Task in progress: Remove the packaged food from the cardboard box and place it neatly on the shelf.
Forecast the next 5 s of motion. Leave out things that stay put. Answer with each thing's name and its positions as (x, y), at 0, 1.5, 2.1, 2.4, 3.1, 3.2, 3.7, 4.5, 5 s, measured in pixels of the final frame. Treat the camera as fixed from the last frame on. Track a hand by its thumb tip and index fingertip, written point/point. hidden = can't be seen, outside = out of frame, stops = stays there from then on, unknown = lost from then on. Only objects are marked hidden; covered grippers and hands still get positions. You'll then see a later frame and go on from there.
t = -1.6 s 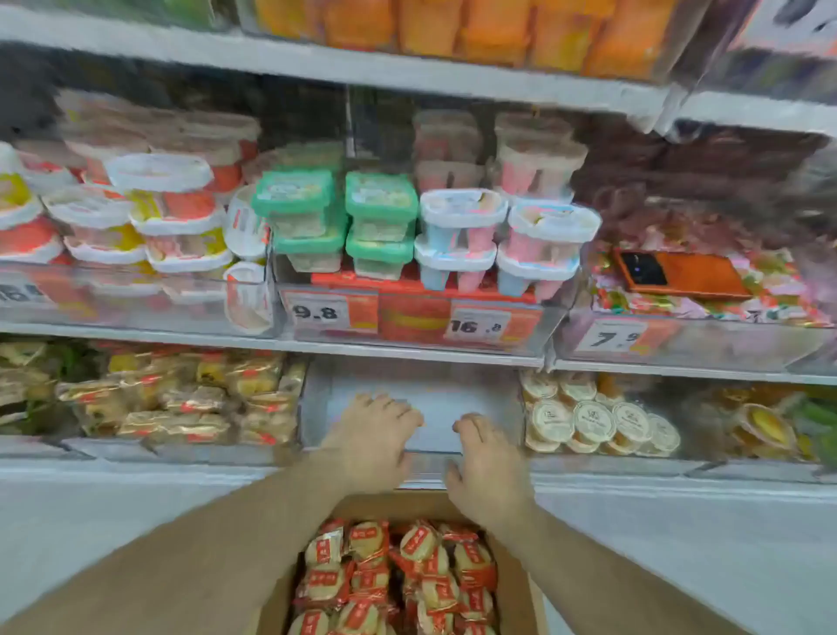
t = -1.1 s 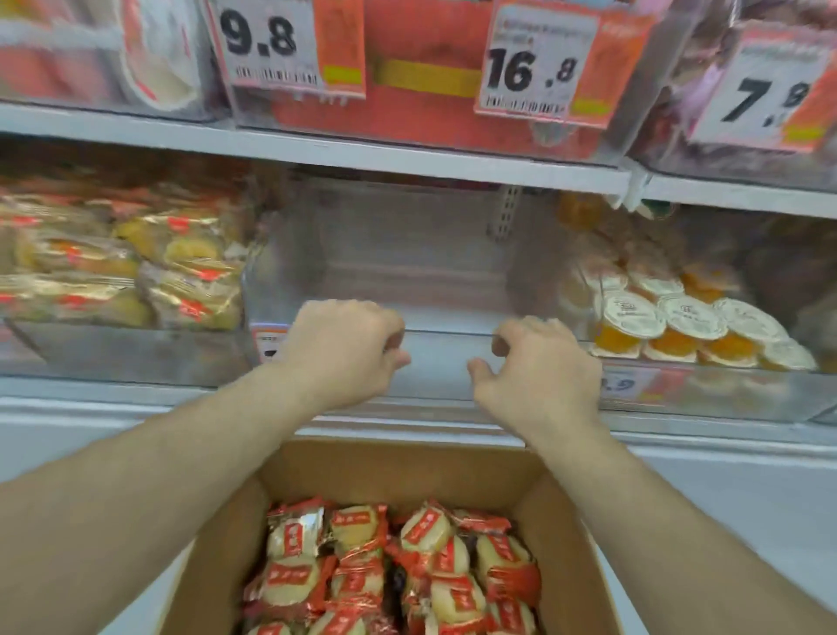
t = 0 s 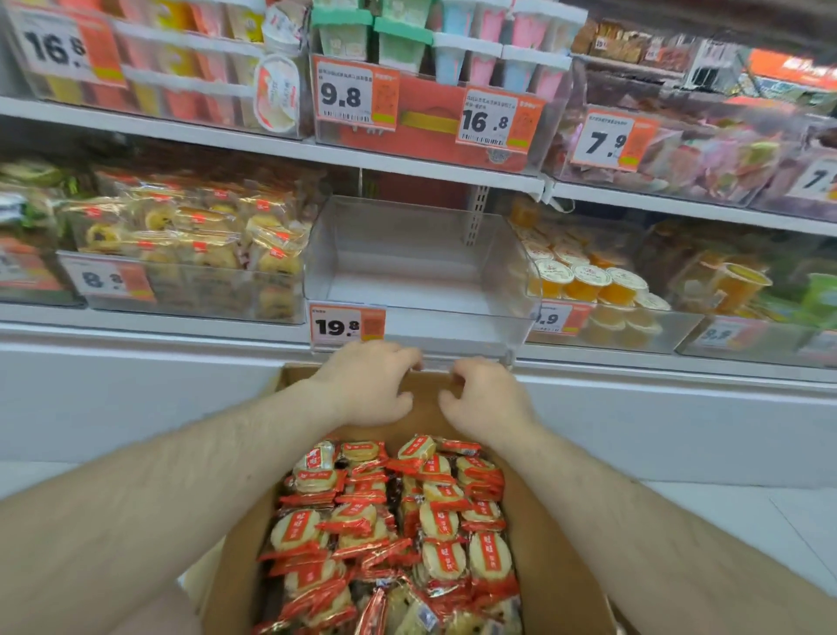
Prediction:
bunch of red-trimmed rice cracker packs: hidden (357, 417) (365, 420) (390, 381) (413, 249) (423, 252) (435, 248) (373, 254) (352, 266)
left hand: (414, 388)/(424, 357) (359, 428)/(374, 385) (362, 375)/(377, 381) (394, 392)/(387, 364) (314, 259)/(282, 257) (329, 279)/(297, 304) (360, 283)/(339, 306) (323, 265)/(296, 244) (302, 282)/(305, 247)
right hand: (443, 388)/(451, 386) (421, 470)/(442, 478) (402, 414)/(426, 409) (364, 411)/(398, 377) (415, 256)/(421, 260) (424, 260)/(428, 263) (435, 253)/(438, 259) (371, 258)/(381, 256) (344, 268)/(377, 264)

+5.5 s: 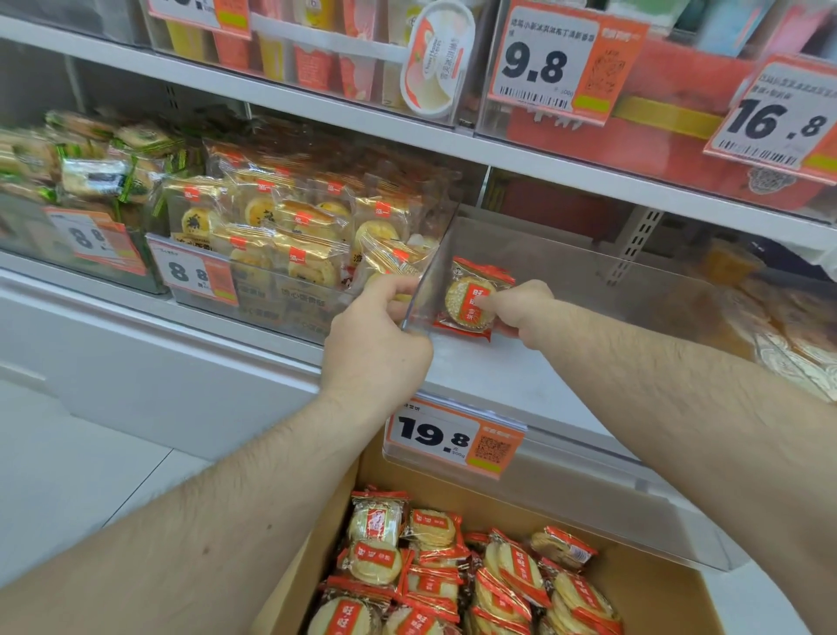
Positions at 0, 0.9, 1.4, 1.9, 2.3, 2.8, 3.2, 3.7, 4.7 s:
clear plastic bin with 19.8 price tag: (569, 377) (598, 409) (598, 409) (598, 409) (598, 409) (598, 409) (598, 409) (598, 409) (586, 384)
bunch of red-trimmed rice cracker packs: hidden hidden hidden (451, 618) (403, 576) (425, 567) (522, 583) (568, 557) (482, 308)
left hand: (419, 324)/(428, 282) (553, 568)/(572, 537) unknown
right hand: (470, 296)/(494, 302) (607, 527)/(617, 541) outside/(525, 634) (467, 612)/(476, 612) outside outside (529, 625)/(519, 576) (584, 589)/(569, 552) (480, 312)/(496, 296)

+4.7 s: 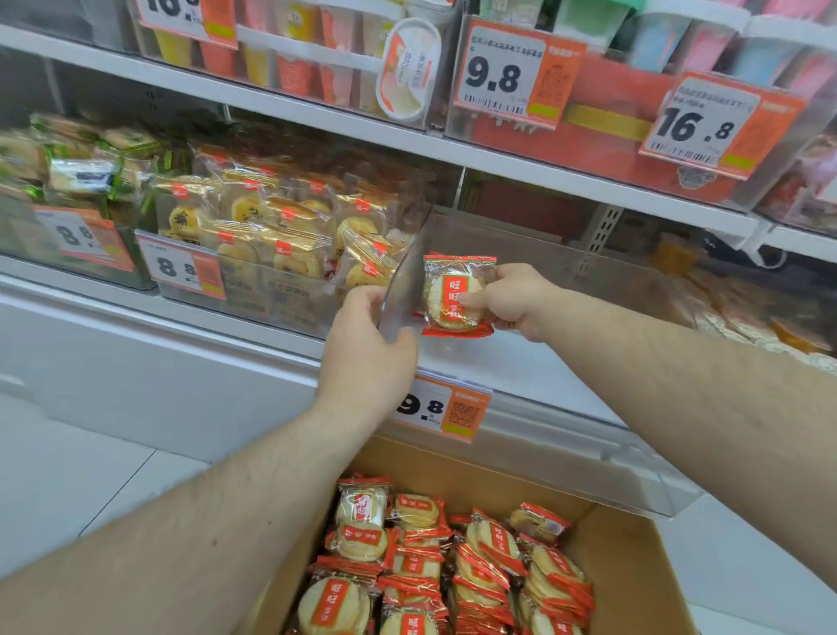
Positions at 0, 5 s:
bunch of red-trimmed rice cracker packs: (456, 296) (451, 313)
left hand: (409, 319)/(396, 290) (380, 564)/(406, 535)
right hand: (454, 299)/(469, 285) outside

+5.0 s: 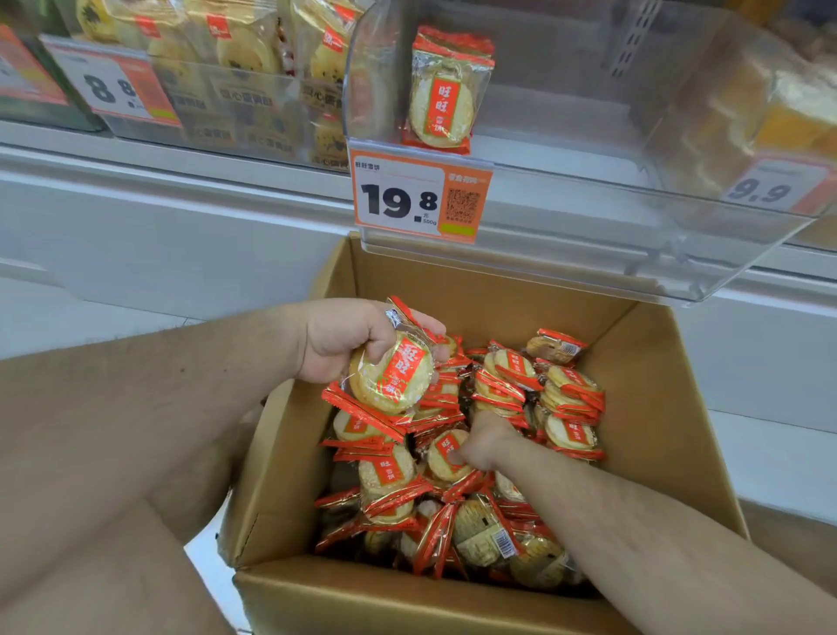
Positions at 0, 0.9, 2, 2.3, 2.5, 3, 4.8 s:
clear plastic bin with 19.8 price tag: (575, 141) (575, 141) (556, 145) (559, 144) (557, 144) (558, 144) (567, 140)
bunch of red-trimmed rice cracker packs: (391, 371) (486, 321) (446, 107) (438, 106) stops
left hand: (388, 368)/(417, 352) (516, 264)/(536, 271) (354, 107)/(368, 64) (365, 89)/(372, 63) (359, 110)/(374, 62) (368, 84)/(369, 59) (431, 411)/(439, 378)
right hand: (445, 456)/(470, 442) (487, 340)/(495, 303) (446, 126)/(468, 107) (433, 116)/(466, 117) (432, 118)/(465, 119) (439, 126)/(472, 128) (460, 421)/(444, 409)

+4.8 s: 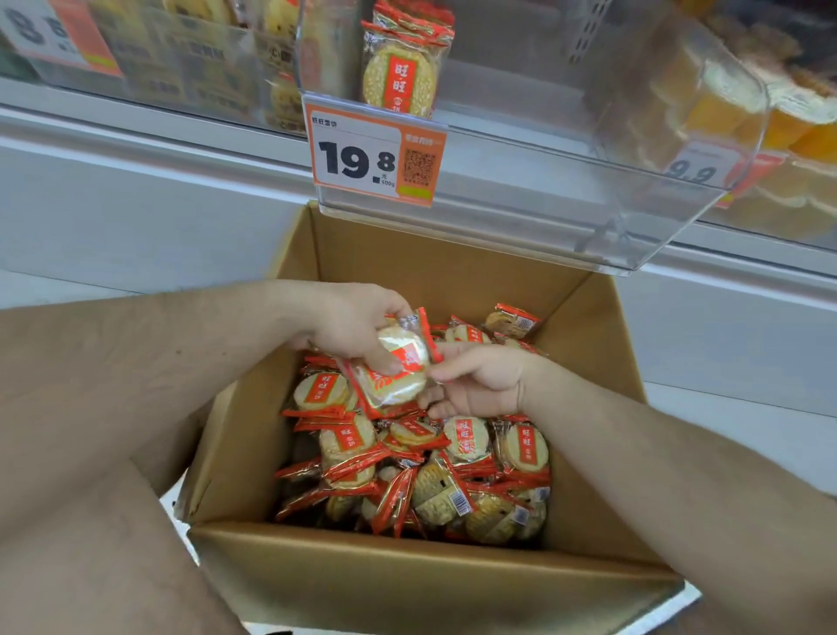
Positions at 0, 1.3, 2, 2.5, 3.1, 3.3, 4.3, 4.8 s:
bunch of red-trimmed rice cracker packs: (394, 365) (435, 324) (490, 241) outside (397, 88) (388, 96) (395, 89) (395, 89)
left hand: (389, 374)/(397, 344) (440, 294)/(435, 284) (474, 248)/(458, 77) (367, 36)/outside (377, 78)/(334, 38) (376, 86)/(330, 41) (448, 184)/(443, 152) unknown
right hand: (417, 384)/(403, 375) (466, 340)/(466, 354) (479, 271)/(496, 223) (462, 25)/outside (395, 106)/(425, 103) (376, 118)/(409, 99) (464, 90)/(480, 102) (425, 412)/(446, 419)

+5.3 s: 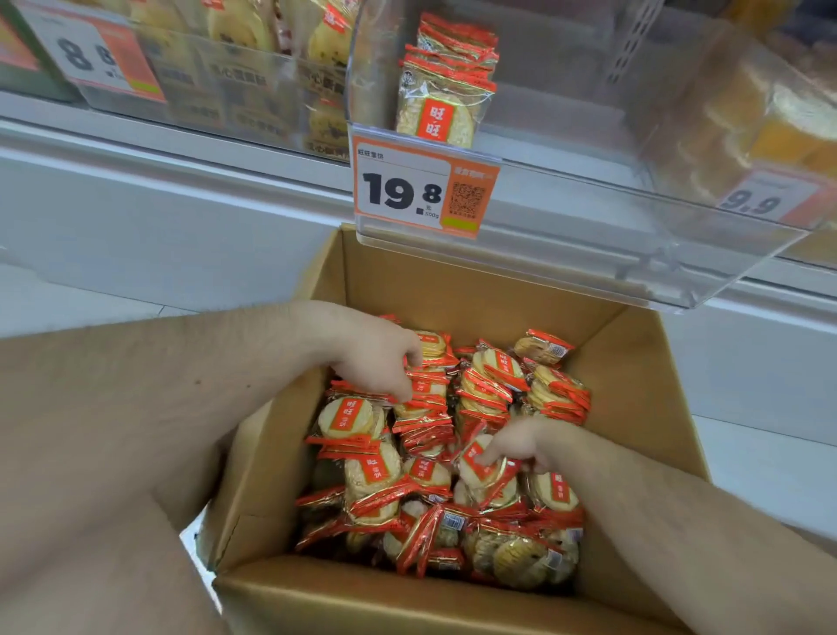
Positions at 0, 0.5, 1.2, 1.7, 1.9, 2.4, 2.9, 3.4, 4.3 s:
clear plastic bin with 19.8 price tag: (575, 144) (575, 144) (575, 144) (575, 144) (575, 144) (575, 144) (575, 144) (560, 138) (559, 137)
bunch of red-trimmed rice cracker packs: hidden (382, 341) (388, 349) (479, 357) (487, 327) (511, 242) (523, 112) (437, 133) (428, 133)
left hand: (409, 397)/(413, 362) (371, 349)/(400, 291) (372, 359)/(420, 304) (440, 363)/(481, 329) (443, 350)/(494, 298) (498, 279)/(528, 108) (486, 157)/(453, 7) (385, 77)/(386, 106) (363, 97)/(389, 121)
right hand: (471, 462)/(490, 445) (421, 327)/(392, 366) (423, 448)/(435, 435) (490, 376)/(462, 357) (492, 354)/(489, 342) (514, 273)/(526, 217) (532, 142)/(541, 94) (433, 154)/(453, 105) (428, 160)/(484, 107)

